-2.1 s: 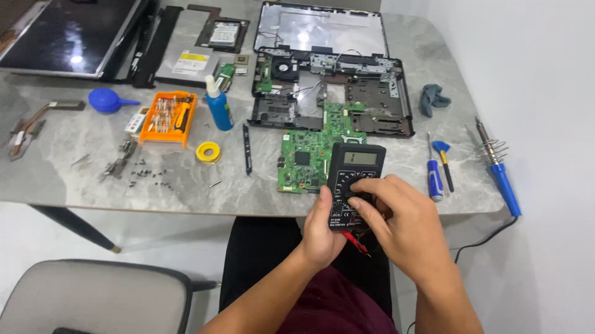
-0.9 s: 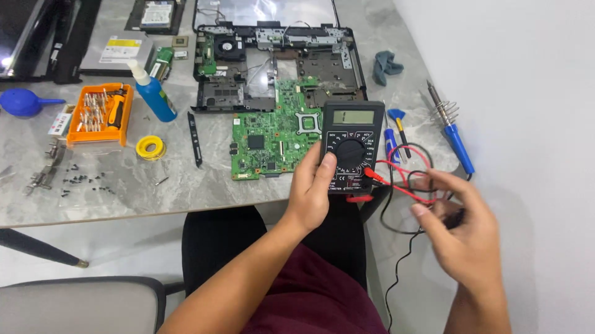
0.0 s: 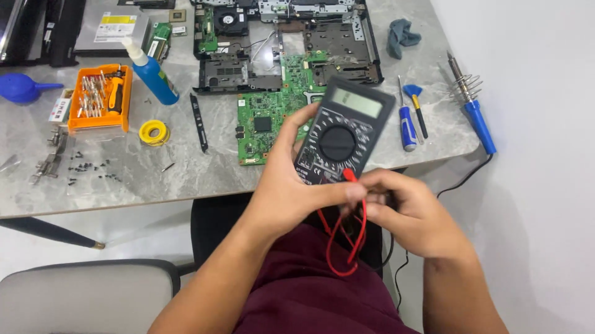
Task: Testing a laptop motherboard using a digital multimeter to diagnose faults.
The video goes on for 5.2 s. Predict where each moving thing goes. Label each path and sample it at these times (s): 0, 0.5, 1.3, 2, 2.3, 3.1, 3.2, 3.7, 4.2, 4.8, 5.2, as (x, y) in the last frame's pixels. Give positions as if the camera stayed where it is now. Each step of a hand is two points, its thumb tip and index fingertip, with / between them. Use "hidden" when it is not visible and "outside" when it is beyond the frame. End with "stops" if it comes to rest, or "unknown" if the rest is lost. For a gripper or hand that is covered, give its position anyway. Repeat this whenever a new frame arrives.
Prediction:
black digital multimeter: (340, 139) (281, 102) (101, 48) (366, 106) (367, 110) (368, 119) stops
red test probe with lead: (342, 241) (300, 233) (397, 212) (467, 237) (467, 238) (339, 208) (326, 207) (294, 190) (296, 192) (338, 214) (337, 202)
black test probe with lead: (387, 209) (345, 233) (417, 237) (466, 251) (463, 257) (351, 223) (335, 219) (298, 214) (306, 202) (263, 192) (269, 193)
left hand: (360, 193)/(322, 107) (294, 134)/(271, 83) (133, 57)/(38, 12) (374, 122)/(365, 83) (375, 124)/(362, 89) (340, 245)/(336, 234) (325, 231)/(325, 228) (284, 220)/(302, 201) (309, 212)/(312, 214) (257, 189)/(270, 202) (265, 194)/(280, 195)
right hand: (361, 206)/(353, 197) (305, 234)/(284, 211) (425, 207)/(419, 221) (505, 212)/(483, 227) (492, 209)/(480, 228) (370, 200)/(351, 201) (353, 197)/(332, 197) (322, 177)/(290, 174) (327, 181)/(297, 176) (344, 189)/(337, 213) (353, 191)/(339, 188)

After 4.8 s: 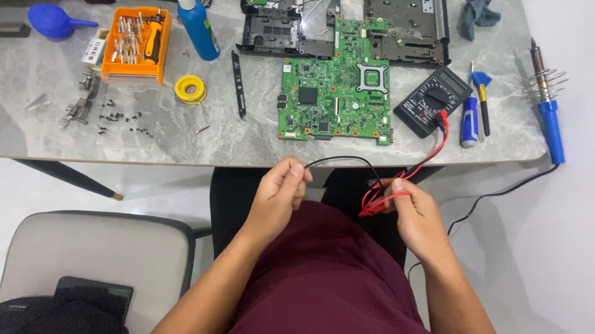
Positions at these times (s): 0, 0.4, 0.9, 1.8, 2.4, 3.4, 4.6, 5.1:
red test probe with lead: (379, 205) (382, 192) (380, 196) (416, 211) (332, 234) (283, 203) (129, 247) (329, 200)
black test probe with lead: (303, 170) (309, 172) (305, 172) (317, 171) (324, 206) (287, 190) (134, 241) (331, 195)
left hand: (298, 165)/(308, 182) (305, 172)/(320, 176) (303, 172)/(312, 180) (317, 174)/(324, 181) (324, 176)/(337, 206) (281, 193)/(289, 215) (124, 235)/(141, 238) (320, 188)/(325, 204)
right hand: (390, 180)/(377, 204) (402, 183)/(385, 177) (391, 193)/(390, 182) (426, 209)/(427, 216) (359, 226)/(354, 235) (440, 151)/(467, 134) (451, 142)/(454, 136) (448, 220)/(446, 224)

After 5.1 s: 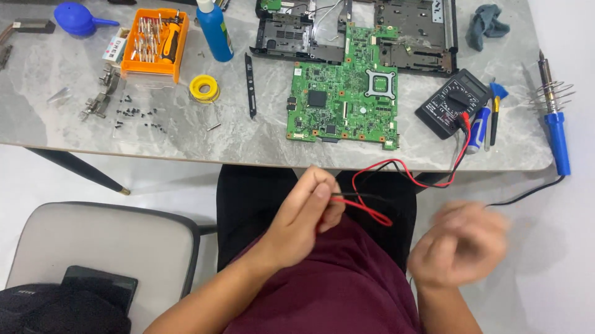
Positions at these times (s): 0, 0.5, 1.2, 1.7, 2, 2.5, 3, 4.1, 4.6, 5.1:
red test probe with lead: (335, 199) (342, 212) (352, 224) (358, 213) (361, 212) (370, 195) (409, 120) (388, 121) stops
black test probe with lead: (337, 194) (347, 202) (341, 200) (335, 200) (339, 198) (343, 180) (347, 75) (336, 70) stops
left hand: (327, 186)/(331, 202) (334, 197)/(341, 204) (336, 194)/(338, 198) (324, 185)/(326, 183) (328, 184)/(326, 181) (337, 167)/(344, 162) (348, 50)/(347, 52) (333, 57)/(336, 66) stops
right hand: (450, 224)/(448, 227) (327, 233)/(332, 228) (331, 224)/(329, 207) (341, 212)/(338, 201) (344, 212)/(340, 202) (346, 191)/(345, 183) (384, 116)/(386, 108) (381, 119)/(389, 117) stops

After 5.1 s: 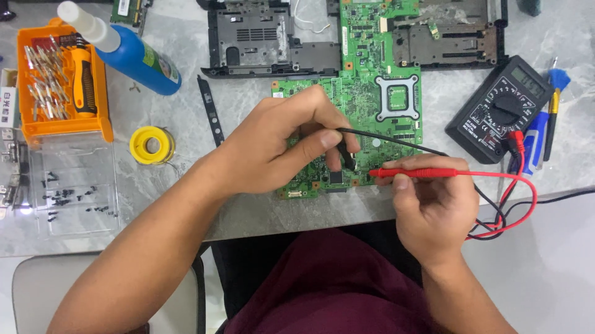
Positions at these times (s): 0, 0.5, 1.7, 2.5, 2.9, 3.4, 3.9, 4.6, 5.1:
black digital multimeter: (500, 110) (500, 110) (500, 110) (500, 110) (500, 110) (500, 110) (500, 110) (490, 119) (454, 115)
red test probe with lead: (415, 173) (407, 175) (409, 170) (404, 174) (415, 177) (412, 185) (421, 189) (424, 163) (425, 168)
black test probe with lead: (345, 152) (354, 152) (358, 152) (357, 165) (359, 163) (363, 165) (368, 164) (363, 162) (362, 149)
left hand: (336, 133)/(339, 138) (336, 133)/(344, 132) (338, 149)/(344, 148) (350, 153)/(355, 156) (350, 155)/(359, 153) (344, 156)/(344, 155) (346, 154)/(345, 154) (350, 146)/(345, 143) (353, 114)/(354, 117)
right hand: (401, 172)/(411, 167) (393, 176)/(395, 171) (395, 177)/(394, 168) (387, 173)/(393, 167) (399, 176)/(393, 173) (396, 185)/(394, 175) (409, 187)/(405, 176) (412, 164)/(404, 150) (415, 165)/(403, 154)

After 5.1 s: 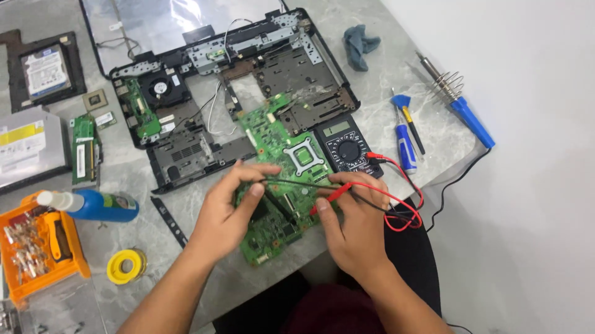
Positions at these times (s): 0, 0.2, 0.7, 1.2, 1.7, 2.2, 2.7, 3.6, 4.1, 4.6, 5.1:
red test probe with lead: (332, 198) (328, 204) (331, 201) (329, 204) (330, 204) (330, 206) (331, 217) stops
black test probe with lead: (279, 204) (275, 208) (277, 217) (273, 217) (275, 216) (276, 216) (280, 210) stops
left hand: (260, 185)/(266, 184) (264, 190)/(265, 187) (262, 208)/(269, 206) (258, 204)/(268, 208) (261, 202)/(269, 205) (265, 206)/(274, 204) (261, 204)/(267, 203) stops
right hand: (322, 199)/(316, 193) (312, 207)/(311, 201) (314, 209)/(321, 196) (311, 209)/(318, 200) (310, 210)/(319, 201) (310, 213)/(319, 206) (316, 220)/(318, 213) stops

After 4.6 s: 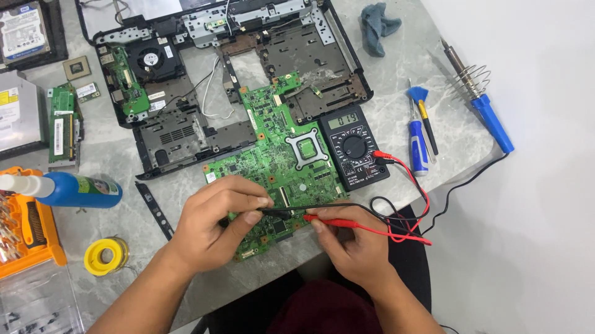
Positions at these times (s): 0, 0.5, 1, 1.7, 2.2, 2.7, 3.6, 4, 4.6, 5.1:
left hand: (256, 210)/(261, 208) (257, 209)/(262, 208) (256, 210)/(261, 208) (259, 212)/(270, 208) (263, 223)/(267, 221) stops

